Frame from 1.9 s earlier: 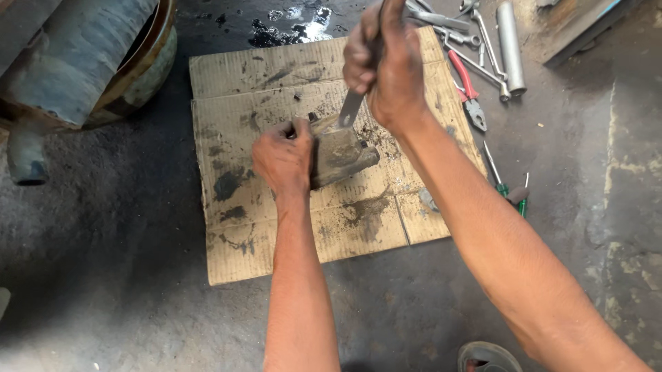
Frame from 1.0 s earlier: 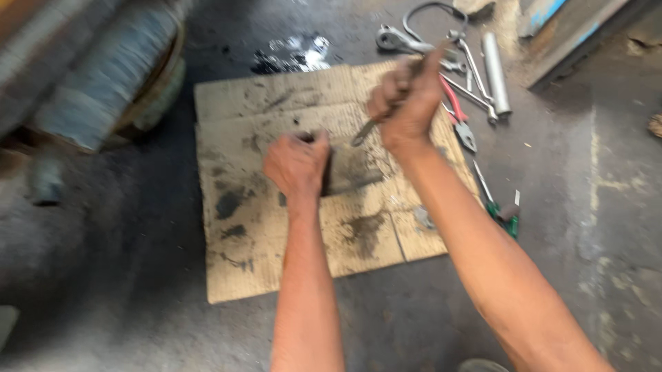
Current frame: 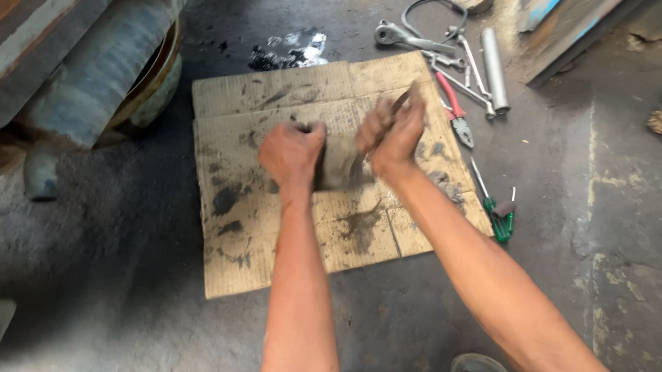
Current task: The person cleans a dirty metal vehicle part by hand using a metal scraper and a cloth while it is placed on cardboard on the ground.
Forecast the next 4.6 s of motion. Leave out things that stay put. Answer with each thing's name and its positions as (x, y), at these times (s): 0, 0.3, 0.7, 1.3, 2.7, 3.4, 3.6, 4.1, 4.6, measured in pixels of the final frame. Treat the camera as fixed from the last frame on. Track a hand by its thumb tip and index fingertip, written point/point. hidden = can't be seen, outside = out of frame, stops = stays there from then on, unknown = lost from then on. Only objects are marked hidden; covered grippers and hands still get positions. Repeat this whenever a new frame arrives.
dirty metal vehicle part: (333, 162) (338, 166) (339, 164) (335, 168) (348, 163) stops
flat metal scraper blade: (384, 129) (380, 134) (401, 195) (472, 153) (394, 113) (398, 114) (391, 126) (397, 104) (387, 119)
left hand: (315, 127)/(307, 145) (324, 125)/(307, 133) (319, 125)/(311, 143) (335, 142)/(297, 136) (345, 135)/(331, 134) (339, 136)/(326, 132) (344, 134)/(328, 130) (338, 131)/(326, 133) (342, 135)/(328, 135)
right hand: (425, 78)/(399, 121) (420, 84)/(393, 125) (402, 181)/(399, 168) (476, 153)/(488, 140) (445, 59)/(412, 102) (438, 55)/(423, 103) (429, 62)/(407, 100) (435, 52)/(408, 99) (425, 58)/(402, 109)

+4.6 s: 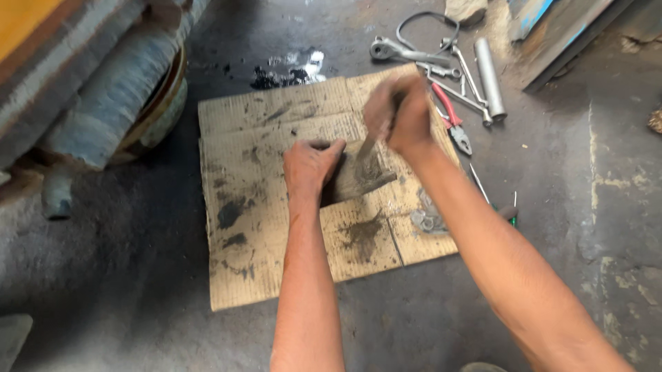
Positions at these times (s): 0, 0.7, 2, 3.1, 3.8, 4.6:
dirty metal vehicle part: (350, 172) (345, 173) (343, 173) (360, 175) (359, 182) (356, 173)
flat metal scraper blade: (383, 124) (388, 127) (413, 117) (390, 125) (380, 154) (385, 135)
left hand: (342, 142)/(329, 142) (337, 145)/(326, 141) (330, 146)/(323, 143) (355, 142)/(341, 145) (362, 150)/(344, 141) (350, 142)/(335, 142)
right hand: (417, 65)/(397, 114) (416, 70)/(409, 111) (433, 74)/(423, 116) (406, 91)/(404, 127) (394, 104)/(396, 140) (396, 98)/(399, 138)

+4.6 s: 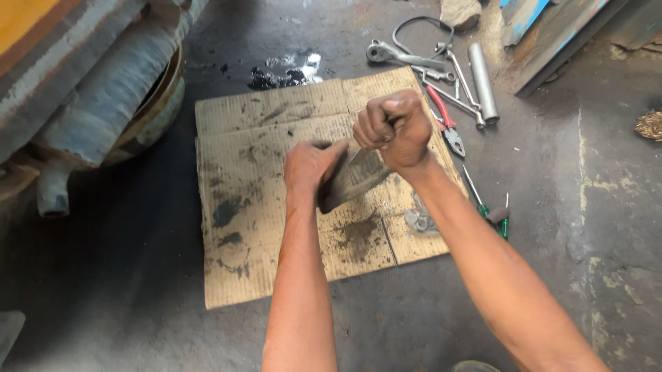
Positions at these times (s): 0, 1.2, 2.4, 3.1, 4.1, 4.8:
flat metal scraper blade: (378, 137) (355, 153) (362, 151) (456, 150) (426, 148) (421, 136)
left hand: (343, 145)/(328, 146) (342, 151)/(331, 140) (342, 144)/(322, 149) (346, 148)/(330, 147) (358, 146)/(325, 152) (359, 158)/(327, 152)
right hand: (388, 102)/(392, 140) (372, 106)/(377, 142) (373, 115)/(378, 153) (495, 96)/(475, 132) (397, 156)/(397, 155) (393, 154)/(391, 159)

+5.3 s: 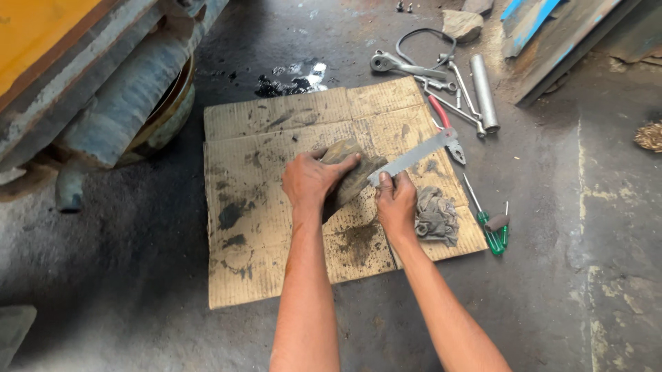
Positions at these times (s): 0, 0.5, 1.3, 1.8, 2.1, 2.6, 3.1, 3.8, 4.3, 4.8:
flat metal scraper blade: (412, 157) (414, 141) (394, 141) (387, 158) (396, 147) (390, 147) (403, 143) (389, 164) (430, 181) (424, 141)
left hand: (360, 160)/(328, 155) (360, 160)/(326, 151) (353, 154)/(321, 153) (351, 150)/(318, 152) (350, 150)/(319, 153) (353, 152)/(317, 154) (350, 150)/(317, 149) (352, 148)/(319, 152) (346, 151)/(312, 151) (354, 161)/(328, 151)
right hand: (383, 176)/(381, 174) (387, 159)/(389, 162) (375, 171)/(377, 174) (364, 179)/(368, 173) (368, 175)/(371, 175) (369, 172)/(374, 168) (375, 161)/(377, 161) (362, 184)/(365, 179) (397, 189)/(409, 174) (397, 152)/(393, 153)

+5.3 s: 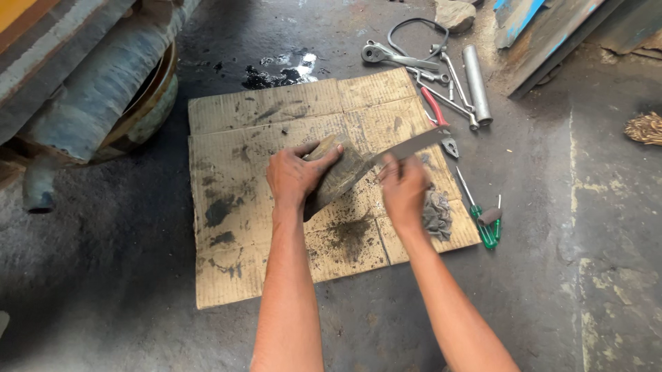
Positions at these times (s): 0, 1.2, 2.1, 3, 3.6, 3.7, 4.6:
flat metal scraper blade: (409, 146) (405, 144) (417, 144) (394, 131) (391, 134) (419, 133) (390, 124)
right hand: (384, 154)/(383, 155) (385, 152)/(385, 155) (388, 148)/(389, 150) (377, 148)/(381, 161) (377, 145)/(383, 149) (386, 147)/(384, 147) (378, 139)/(383, 138)

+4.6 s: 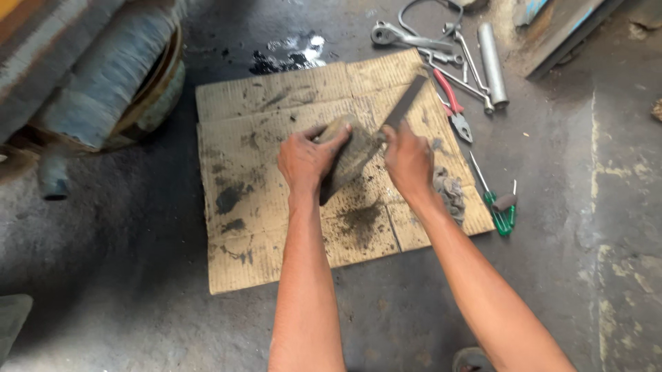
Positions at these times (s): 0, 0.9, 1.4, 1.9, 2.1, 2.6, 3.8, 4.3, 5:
flat metal scraper blade: (402, 106) (442, 140) (414, 117) (394, 136) (450, 145) (433, 137) (389, 167) (397, 162) (400, 155)
left hand: (349, 132)/(323, 126) (345, 125)/(319, 124) (350, 129)/(323, 125) (353, 135)/(325, 130) (349, 131)/(321, 127) (337, 122)/(310, 127) (343, 127)/(316, 129) (351, 134)/(325, 129) (355, 136)/(330, 127)
right hand: (389, 123)/(395, 122) (406, 141)/(404, 147) (387, 131)/(385, 136) (366, 162)/(365, 173) (405, 149)/(401, 156) (412, 164)/(417, 162) (384, 173)/(377, 141) (387, 155)/(392, 155) (393, 150)/(394, 148)

